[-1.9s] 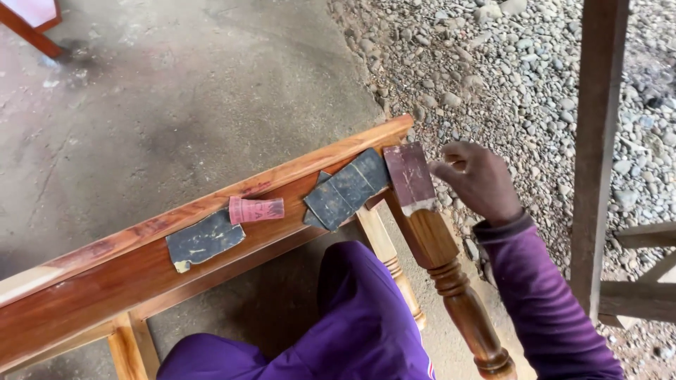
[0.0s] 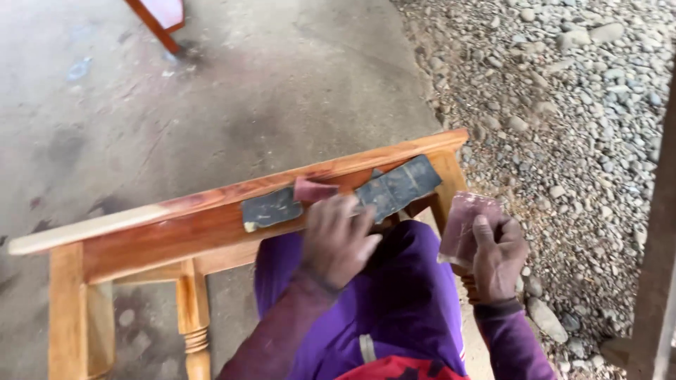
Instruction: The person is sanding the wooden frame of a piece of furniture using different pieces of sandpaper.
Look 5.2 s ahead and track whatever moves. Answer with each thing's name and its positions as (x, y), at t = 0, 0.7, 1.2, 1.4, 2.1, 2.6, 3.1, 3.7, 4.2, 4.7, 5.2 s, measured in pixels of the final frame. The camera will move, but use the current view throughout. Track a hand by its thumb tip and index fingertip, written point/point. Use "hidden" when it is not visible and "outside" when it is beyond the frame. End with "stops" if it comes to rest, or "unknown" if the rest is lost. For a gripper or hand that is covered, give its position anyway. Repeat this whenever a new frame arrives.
maroon sandpaper sheet: (467, 227) (462, 244) (469, 243) (469, 243) (388, 244) (303, 263) (301, 270) (134, 300) (92, 317) (237, 266) (180, 315)
small pink sandpaper piece: (315, 190) (276, 222) (244, 227) (250, 228) (270, 230) (233, 243) (233, 248) (77, 280) (31, 296) (39, 286) (39, 286)
dark sandpaper with torn corner: (270, 209) (253, 226) (229, 233) (236, 230) (263, 219) (227, 258) (215, 255) (66, 295) (9, 310) (20, 300) (20, 300)
creased dark gray sandpaper: (399, 187) (399, 187) (399, 187) (399, 187) (399, 187) (307, 240) (312, 242) (143, 281) (100, 285) (88, 289) (88, 289)
plain dark gray sandpaper: (375, 175) (375, 175) hidden hidden hidden (322, 223) (326, 227) (155, 255) (127, 267) (136, 262) (136, 262)
right hand: (481, 221)/(482, 230) (480, 235)/(484, 247) (486, 236)/(489, 256) (484, 237)/(487, 256) (415, 227)/(409, 229) (318, 253)/(325, 233) (314, 262)/(322, 242) (156, 288)/(155, 278) (126, 302)/(132, 291) (264, 269)/(261, 264) (214, 219)/(223, 198)

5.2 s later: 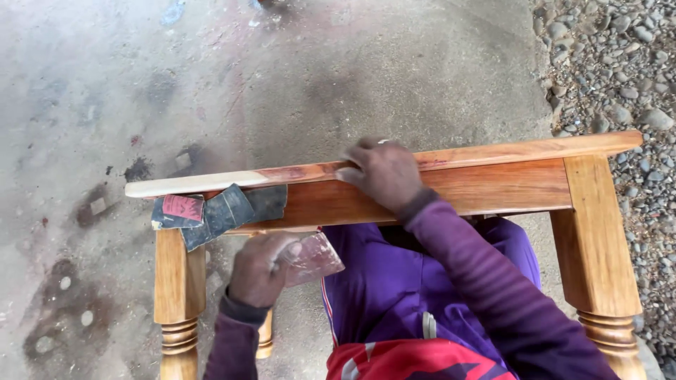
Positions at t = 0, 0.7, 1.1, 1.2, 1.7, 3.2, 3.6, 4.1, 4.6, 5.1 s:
maroon sandpaper sheet: (311, 259) (334, 199) (382, 190) (371, 191) (340, 199) (363, 195) (359, 195) (336, 205) (334, 197) (358, 197)
left hand: (296, 248)/(295, 249) (339, 187)/(332, 176) (382, 179)/(377, 158) (375, 178)/(374, 158) (355, 181)/(350, 161) (364, 183)/(355, 165) (361, 184)/(351, 162) (348, 189)/(339, 168) (350, 183)/(338, 165) (355, 176)/(342, 163)
right hand: (347, 171)/(357, 151) (487, 138)/(491, 139) (515, 126)/(525, 135) (515, 125)/(525, 135) (520, 123)/(530, 134) (514, 126)/(526, 138) stops

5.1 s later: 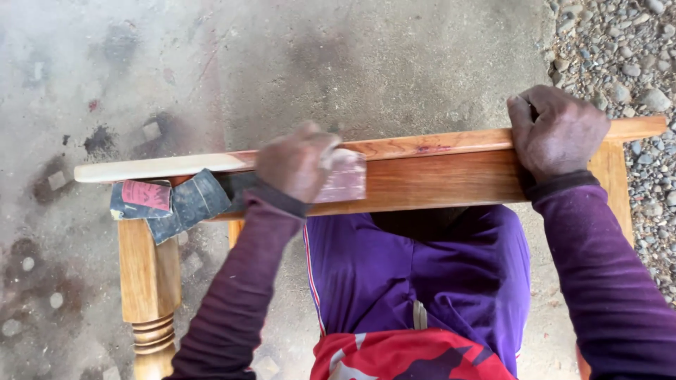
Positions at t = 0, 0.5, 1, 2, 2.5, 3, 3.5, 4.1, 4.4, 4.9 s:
maroon sandpaper sheet: (340, 177) (326, 181) (333, 174) (315, 171) (261, 212) (307, 187) (304, 191) (310, 189) (334, 182) (308, 184)
left hand: (337, 155)/(323, 139) (328, 157)/(317, 140) (337, 157)/(325, 147) (322, 155)/(306, 147) (260, 177)/(250, 174) (317, 167)/(298, 141) (318, 170)/(298, 152) (328, 167)/(317, 149) (339, 163)/(326, 148) (322, 158)/(314, 143)
right hand: (521, 104)/(528, 120) (526, 104)/(532, 122) (524, 102)/(529, 122) (516, 100)/(523, 120) (339, 162)/(353, 141) (378, 156)/(373, 139) (571, 114)/(593, 113) (572, 109)/(592, 109) (576, 109)/(591, 109) (581, 107)/(597, 112)

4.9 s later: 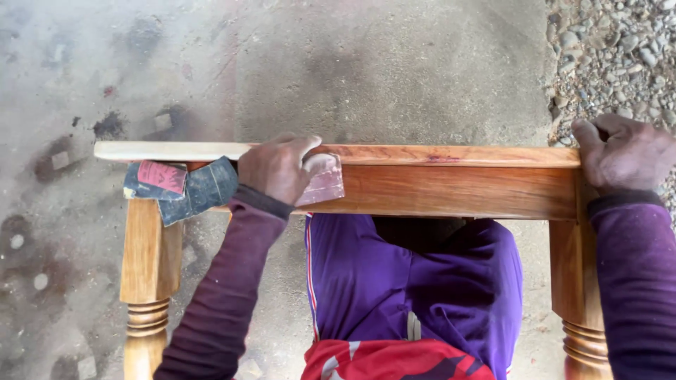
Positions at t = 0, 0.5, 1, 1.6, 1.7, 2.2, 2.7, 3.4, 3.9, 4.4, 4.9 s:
maroon sandpaper sheet: (320, 180) (326, 174) (352, 179) (361, 189) (335, 190) (329, 185) (328, 161) (300, 173) (309, 167) (331, 172) (348, 175)
left hand: (336, 157)/(330, 142) (341, 154)/(329, 145) (335, 150)/(325, 149) (374, 171)/(361, 153) (352, 173)/(342, 150) (349, 162)/(336, 144) (350, 146)/(343, 147) (335, 156)/(333, 165) (339, 155)/(339, 162) (348, 149)/(346, 155) (361, 155)/(358, 160)
right hand: (576, 131)/(589, 137) (564, 125)/(580, 133) (568, 128)/(575, 138) (564, 125)/(576, 134) (564, 131)/(573, 138) (543, 133)/(557, 138) (535, 132)/(545, 137) (538, 128)/(542, 135) (553, 144)/(550, 153) (552, 145)/(554, 152) (548, 137)/(549, 144)

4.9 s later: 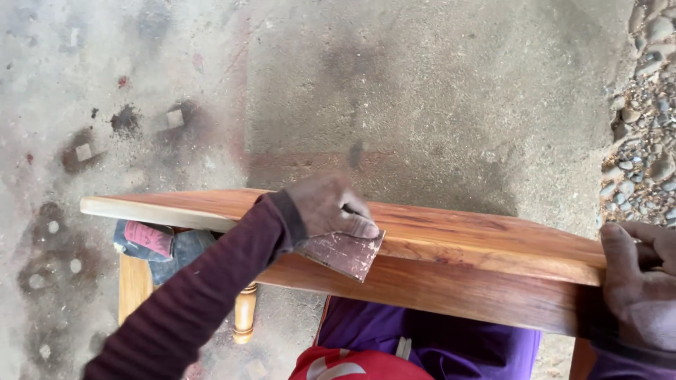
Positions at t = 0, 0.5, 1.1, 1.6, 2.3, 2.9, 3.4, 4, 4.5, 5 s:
maroon sandpaper sheet: (344, 249) (321, 241) (339, 241) (338, 239) (356, 247) (307, 231) (338, 244) (340, 237) (361, 241) (355, 244)
left hand: (362, 229)/(360, 225) (354, 224)/(352, 218) (361, 220)/(358, 216) (354, 216)/(356, 213) (372, 222)/(365, 215) (339, 210)/(330, 211) (356, 229)/(355, 216) (348, 226)/(348, 213) (360, 232)/(363, 220) (356, 241)/(353, 226)

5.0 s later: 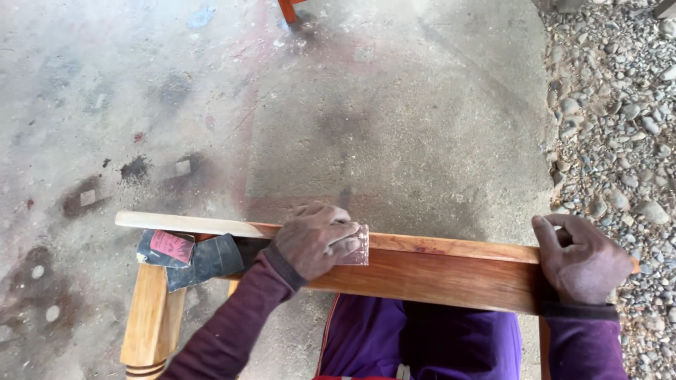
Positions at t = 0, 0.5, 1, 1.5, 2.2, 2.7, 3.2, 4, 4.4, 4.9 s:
maroon sandpaper sheet: (349, 246) (362, 246) (350, 251) (344, 247) (332, 240) (337, 240) (269, 290) (326, 207) (321, 219) (356, 221)
left hand: (349, 241)/(347, 233) (361, 249)/(358, 223) (357, 250)/(359, 231) (352, 239)/(352, 227) (340, 237)/(341, 221) (343, 241)/(341, 223) (263, 277)/(264, 261) (321, 215)/(319, 203) (350, 231)/(350, 222) (370, 232)/(371, 219)
right hand: (541, 219)/(550, 224) (543, 212)/(553, 218) (543, 215)/(553, 222) (547, 216)/(557, 221) (549, 214)/(556, 221) (543, 214)/(553, 218) (336, 247)/(334, 222) (417, 238)/(421, 219) (427, 247)/(434, 221) (430, 242)/(442, 215)

